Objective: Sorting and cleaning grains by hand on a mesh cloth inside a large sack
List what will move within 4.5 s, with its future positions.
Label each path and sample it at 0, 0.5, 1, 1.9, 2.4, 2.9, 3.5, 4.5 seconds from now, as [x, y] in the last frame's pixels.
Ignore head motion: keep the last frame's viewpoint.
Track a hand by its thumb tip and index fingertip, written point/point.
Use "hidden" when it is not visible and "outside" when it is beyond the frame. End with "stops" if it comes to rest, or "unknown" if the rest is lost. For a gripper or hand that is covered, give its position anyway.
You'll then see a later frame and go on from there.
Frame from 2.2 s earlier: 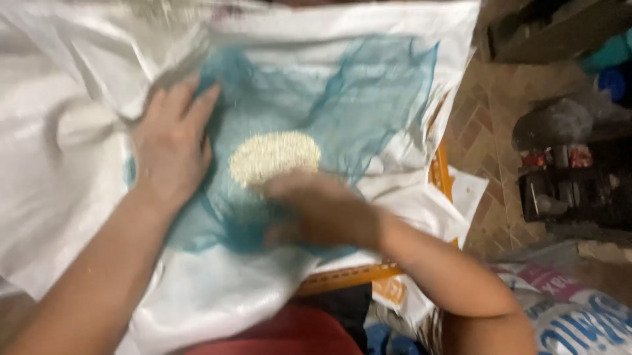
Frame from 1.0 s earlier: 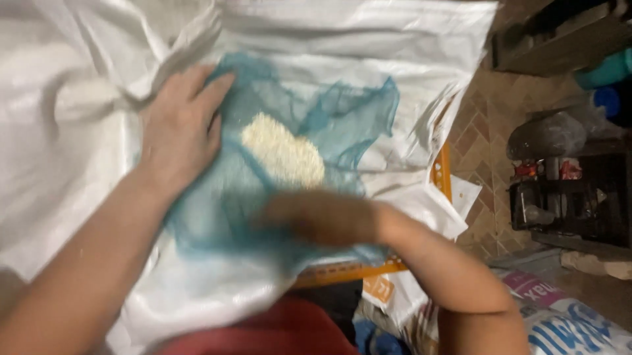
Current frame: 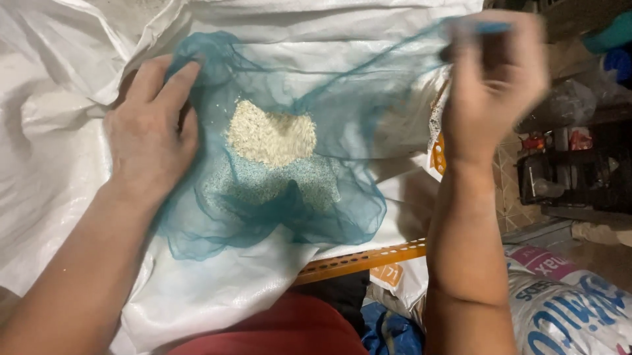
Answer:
pile of pale grains: [271, 136] [271, 136] [263, 146] [283, 150] [282, 141] [281, 158] [281, 155] [287, 159]
right hand: [456, 22]/[463, 21] [447, 12]/outside [277, 182]/[231, 157] [369, 69]/[354, 51] [291, 168]/[237, 160] [335, 141]/[304, 118] [278, 160]/[258, 149] [340, 103]/[342, 100]

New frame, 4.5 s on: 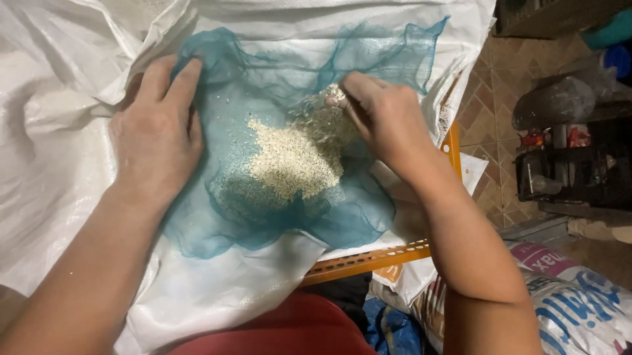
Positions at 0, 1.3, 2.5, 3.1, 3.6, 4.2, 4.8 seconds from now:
pile of pale grains: [294, 156] [287, 154] [290, 149] [285, 153] [290, 158] [286, 153] [277, 159]
right hand: [346, 99]/[348, 96] [301, 156]/[281, 148] [296, 168]/[291, 163] [300, 175]/[286, 171] [346, 110]/[357, 106] [298, 162]/[313, 163] [293, 180]/[279, 178]

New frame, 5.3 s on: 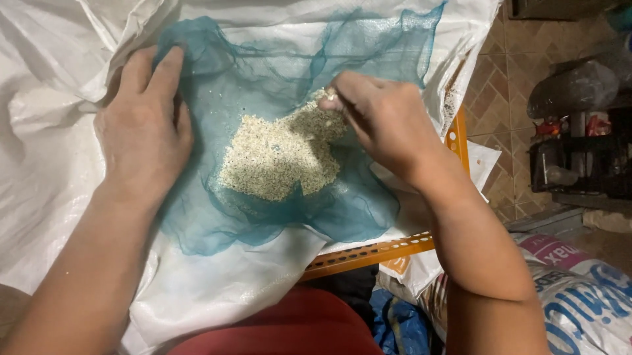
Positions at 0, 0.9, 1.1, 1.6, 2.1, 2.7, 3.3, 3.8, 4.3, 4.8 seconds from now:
blue mesh cloth: [286, 133] [286, 133] [286, 133] [263, 141] [263, 137] [265, 147] [260, 142] [256, 142] [269, 147] [269, 147]
pile of pale grains: [281, 153] [276, 154] [278, 150] [278, 150] [278, 150] [278, 150] [278, 150] [243, 161] [261, 174] [261, 174]
left hand: [174, 102]/[178, 47] [178, 100]/[179, 47] [220, 158]/[209, 102] [230, 242]/[247, 221] [198, 240]/[208, 219] [203, 247]/[206, 235] [183, 250]/[180, 219] [180, 256]/[176, 224] [178, 253]/[171, 220] [211, 212]/[215, 187]
right hand: [330, 97]/[336, 102] [327, 122]/[332, 133] [356, 203]/[344, 194] [367, 226]/[371, 216] [389, 221]/[376, 211] [382, 234]/[366, 216] [196, 329]/[217, 337] [267, 131]/[263, 128] outside [411, 340]/[364, 228]

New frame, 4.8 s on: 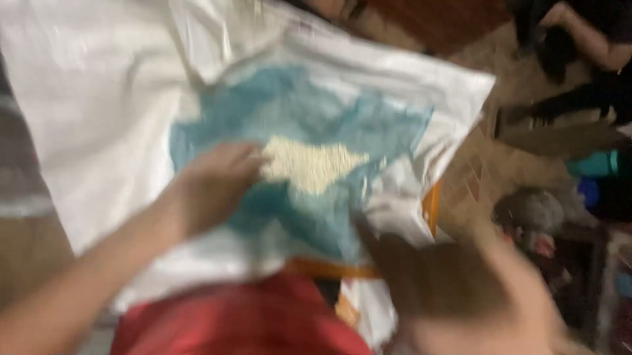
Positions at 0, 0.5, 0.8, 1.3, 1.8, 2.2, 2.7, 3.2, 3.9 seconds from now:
pile of pale grains: [308, 164] [285, 155] [280, 157] [269, 161] [259, 169] [253, 169] [269, 161] [271, 161] [282, 161]
left hand: [251, 177]/[264, 159] [276, 271]/[284, 228] [286, 266]/[290, 230] [289, 260]/[288, 231] [279, 250]/[277, 239] [279, 249]/[276, 230] [279, 249]/[276, 230] [280, 251]/[282, 215] [188, 180]/[152, 135]
right hand: [380, 311]/[374, 212] [321, 164]/[317, 145] [294, 170]/[289, 142] [297, 164]/[280, 150] [338, 144]/[328, 147] [262, 166]/[249, 158] [302, 178]/[287, 172] [328, 168]/[330, 164] [387, 126]/[415, 99]

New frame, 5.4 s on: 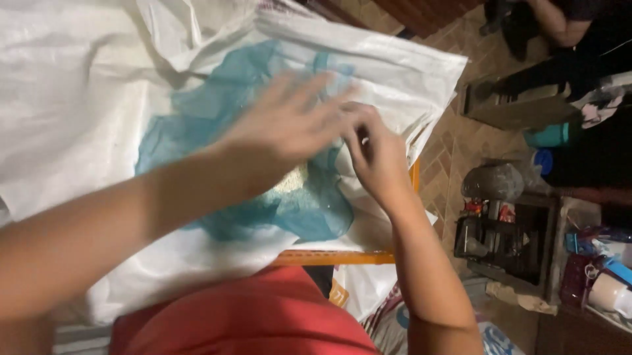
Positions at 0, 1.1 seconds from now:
blue mesh cloth: [252, 148] [265, 168]
left hand: [305, 137]/[361, 108] [250, 107]/[267, 102]
right hand: [343, 132]/[344, 115] [340, 235]/[346, 187]

